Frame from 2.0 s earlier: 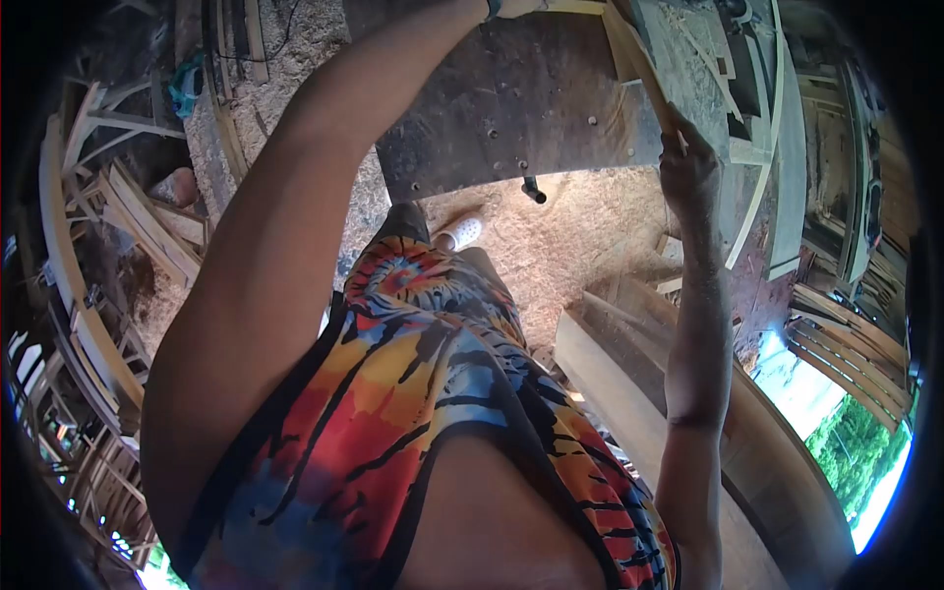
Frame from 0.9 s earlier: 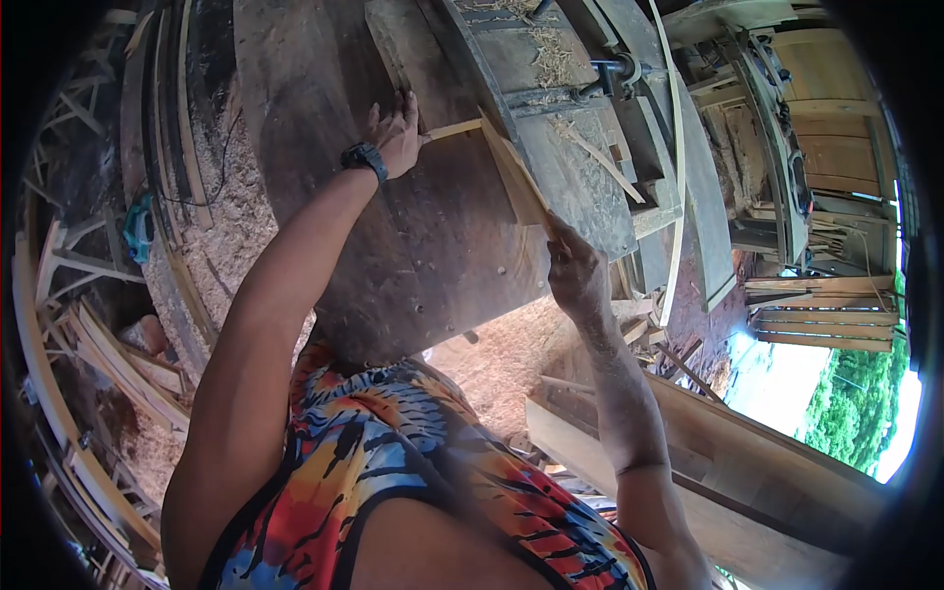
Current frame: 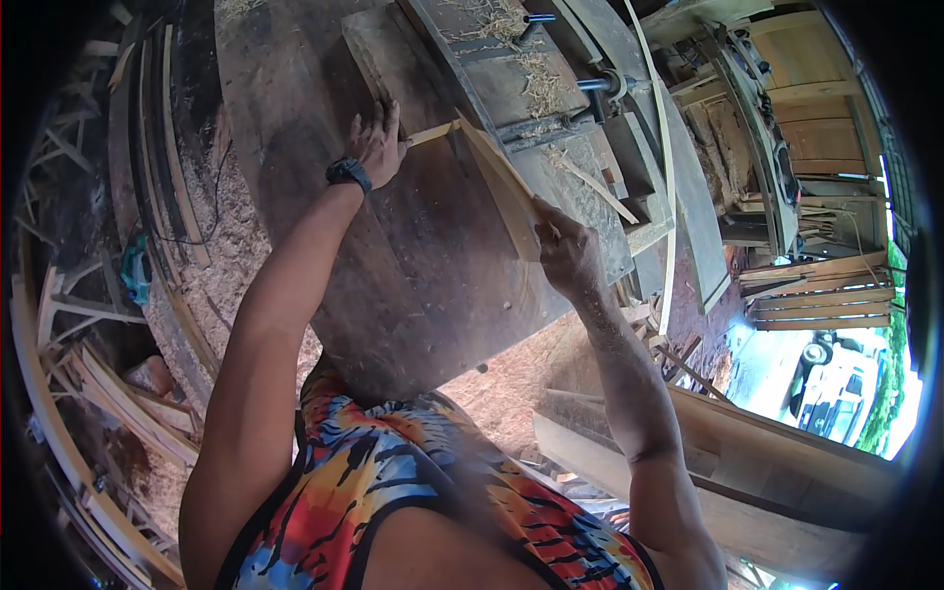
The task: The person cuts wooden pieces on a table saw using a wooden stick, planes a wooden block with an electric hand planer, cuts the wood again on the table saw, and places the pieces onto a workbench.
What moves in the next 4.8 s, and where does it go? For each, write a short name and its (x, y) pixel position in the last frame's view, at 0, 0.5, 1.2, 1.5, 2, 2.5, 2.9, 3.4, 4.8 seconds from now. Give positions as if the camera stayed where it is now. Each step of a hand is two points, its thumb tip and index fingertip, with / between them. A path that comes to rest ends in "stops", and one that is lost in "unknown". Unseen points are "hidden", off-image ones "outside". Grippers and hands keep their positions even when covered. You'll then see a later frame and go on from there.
notched wooden push stick: (499, 165) (438, 40) outside (303, 22) (392, 226) (341, 306) (406, 280) (592, 389) (610, 306)
wide wooden board: (395, 77) (355, 34) (302, 10) (279, 22) (288, 242) (347, 356) (359, 367) (368, 355) (422, 353)
narrow wooden strip: hidden outside outside outside (308, 212) (377, 328) (414, 355) (564, 384) (516, 410)
left hand: (404, 138)/(394, 98) (335, 89)/(353, 56) (320, 8)/(289, 0) (305, 30)/(275, 19) (348, 298)/(296, 269) (391, 414)/(338, 379) (393, 414)/(337, 377) (405, 408)/(357, 369) (455, 409)/(428, 373)
right hand: (544, 225)/(537, 198) (476, 61)/(468, 50) (340, 5)/(343, 9) (324, 45)/(330, 41) (411, 345)/(421, 318) (382, 367)/(402, 349) (432, 355)/(434, 345) (543, 427)/(538, 414) (547, 330)/(548, 319)

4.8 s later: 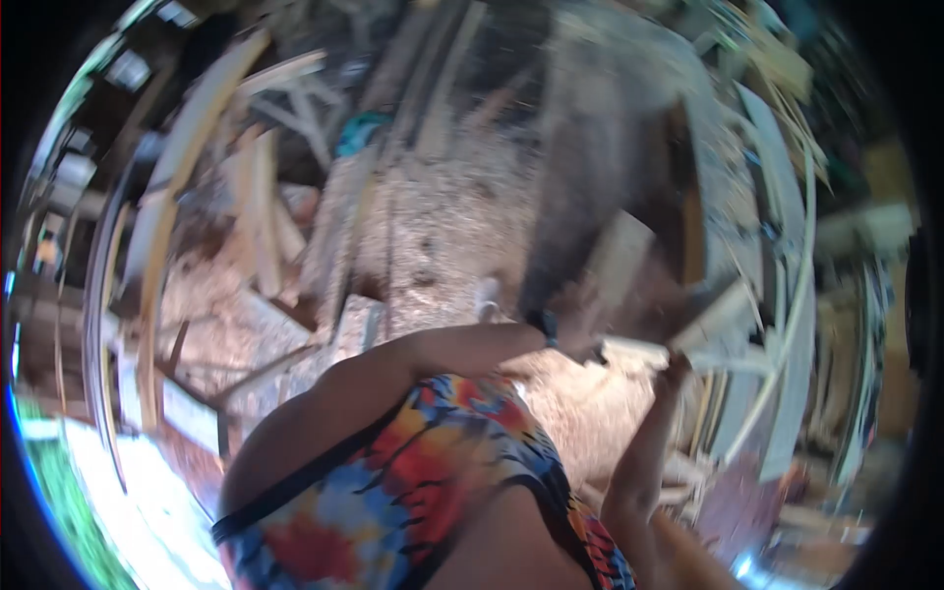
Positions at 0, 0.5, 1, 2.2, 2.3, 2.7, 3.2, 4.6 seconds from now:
notched wooden push stick: (723, 363) (637, 338) (383, 241) (348, 249) (349, 254) (357, 255) (356, 257) (337, 260)
narrow wooden strip: (649, 355) (594, 316) (248, 245) (132, 305) (132, 304) (132, 304) (124, 303) (125, 288)
left hand: (599, 336)/(601, 294) (549, 358)/(558, 346) (291, 299)/(295, 293) (155, 316)/(155, 319) (160, 325)/(155, 325) (157, 322)/(149, 324) (140, 315)/(142, 314) (140, 286)/(134, 286)
right hand: (668, 363)/(675, 352) (563, 375)/(564, 364) (379, 311)/(383, 296) (354, 320)/(361, 306) (356, 323)/(363, 309) (366, 328)/(372, 313) (366, 327)/(372, 317) (345, 314)/(351, 295)

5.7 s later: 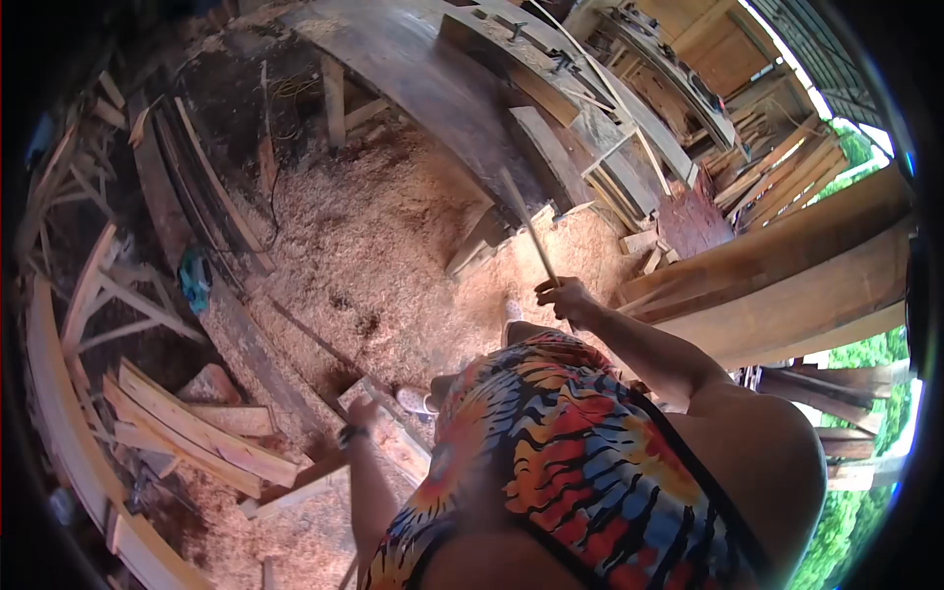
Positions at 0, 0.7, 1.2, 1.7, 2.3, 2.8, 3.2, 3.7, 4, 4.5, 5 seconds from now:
notched wooden push stick: (531, 232) (603, 174) (611, 138) (604, 127) (602, 118) (594, 107) (586, 103) (585, 104) (585, 102) (609, 122) (598, 111)
wide wooden board: (549, 153) (575, 141) (588, 121) (574, 108) (562, 99) (551, 89) (545, 86) (551, 80) (548, 76) (558, 65) (574, 51)
left hand: (371, 404)/(370, 399) (543, 160)/(523, 148) (561, 142)/(544, 131) (552, 130)/(534, 120) (541, 122)/(523, 114) (531, 111)/(513, 104) (521, 103)/(502, 95) (553, 133)/(535, 111) (548, 132)/(532, 110) (536, 122)/(518, 102) unknown
right hand: (539, 297)/(539, 291) (592, 196)/(585, 198) (604, 169)/(600, 169) (596, 157)/(591, 158) (589, 146)/(583, 148) (580, 133)/(579, 132) (571, 128)/(570, 125) (570, 126)/(572, 128) (568, 122)/(571, 123) (633, 137)/(625, 121) (631, 130)/(621, 117)

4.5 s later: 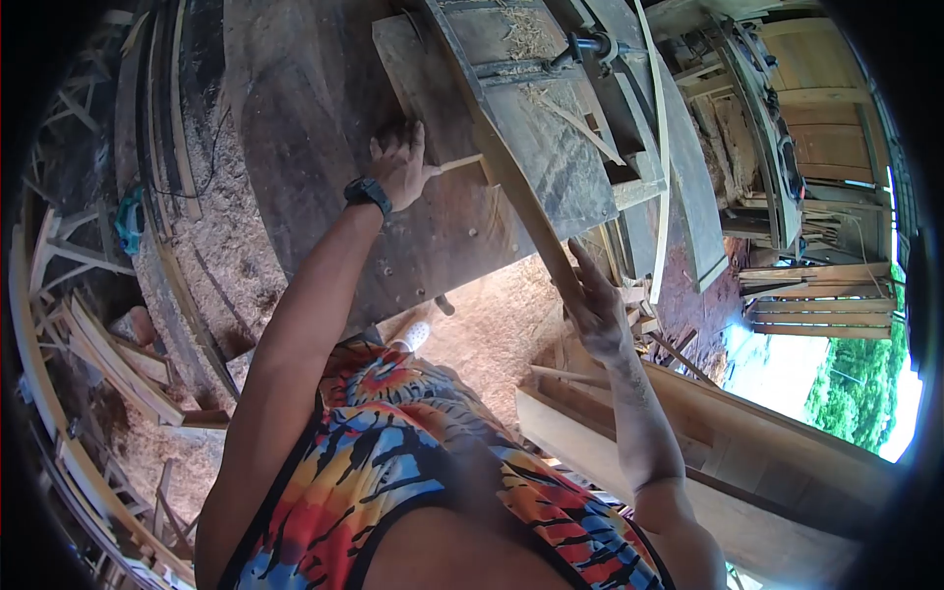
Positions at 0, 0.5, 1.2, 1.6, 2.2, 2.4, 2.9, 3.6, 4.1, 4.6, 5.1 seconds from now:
notched wooden push stick: (538, 233) (522, 204) (504, 168) (490, 140) (477, 106) (470, 92) (448, 41) outside outside (241, 132) (153, 308)
wide wooden board: (428, 96) (416, 84) (408, 63) (399, 46) (390, 28) (386, 22) outside outside outside (186, 159) (206, 412)
narrow wooden strip: hidden hidden hidden hidden hidden hidden hidden outside outside (161, 167) (150, 523)
right hand: (569, 287)/(577, 242) (572, 273)/(565, 237) (551, 239)/(540, 197) (542, 211)/(529, 168) (530, 164)/(515, 124) (523, 151)/(510, 112) (499, 86)/(485, 55) outside outside (232, 185)/(240, 186) (216, 389)/(215, 367)

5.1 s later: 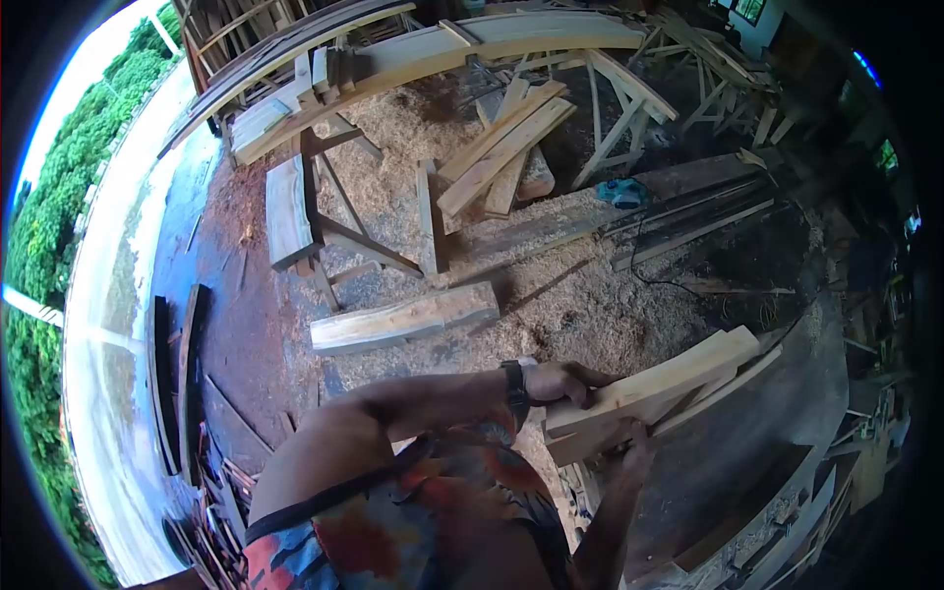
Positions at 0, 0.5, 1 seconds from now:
notched wooden push stick: (715, 395) (585, 310) (582, 276)
wide wooden board: (634, 416) (538, 353) (536, 321)
narrow wooden strip: (656, 382) (454, 193) (351, 55)
left hand: (592, 411)/(616, 392) (458, 267)/(452, 244) (367, 88)/(361, 79)
right hand: (637, 421)/(634, 406) (535, 363)/(540, 373) (532, 328)/(541, 330)

